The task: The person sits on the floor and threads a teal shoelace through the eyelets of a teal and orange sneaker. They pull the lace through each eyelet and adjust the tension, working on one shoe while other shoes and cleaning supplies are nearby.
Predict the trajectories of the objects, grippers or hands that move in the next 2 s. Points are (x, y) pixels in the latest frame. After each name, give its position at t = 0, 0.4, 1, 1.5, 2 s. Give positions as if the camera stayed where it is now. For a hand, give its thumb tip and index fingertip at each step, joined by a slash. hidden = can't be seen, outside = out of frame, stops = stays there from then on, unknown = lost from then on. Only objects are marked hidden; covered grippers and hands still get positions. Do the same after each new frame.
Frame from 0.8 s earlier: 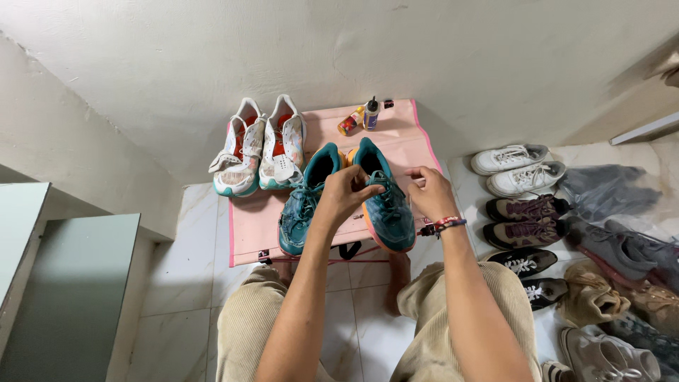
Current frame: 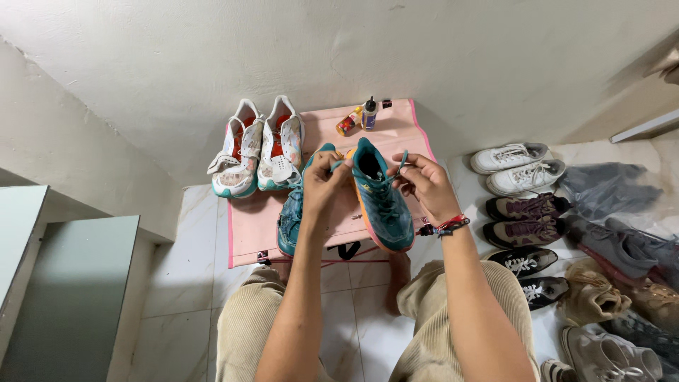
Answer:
left hand: (354, 161)/(344, 179) (368, 209)/(354, 194) (377, 189)/(376, 193) (369, 178)/(364, 185) (371, 186)/(367, 187)
right hand: (401, 170)/(394, 159) (388, 165)/(395, 154) (387, 171)/(385, 159) (378, 193)/(381, 184) (396, 183)/(394, 183)

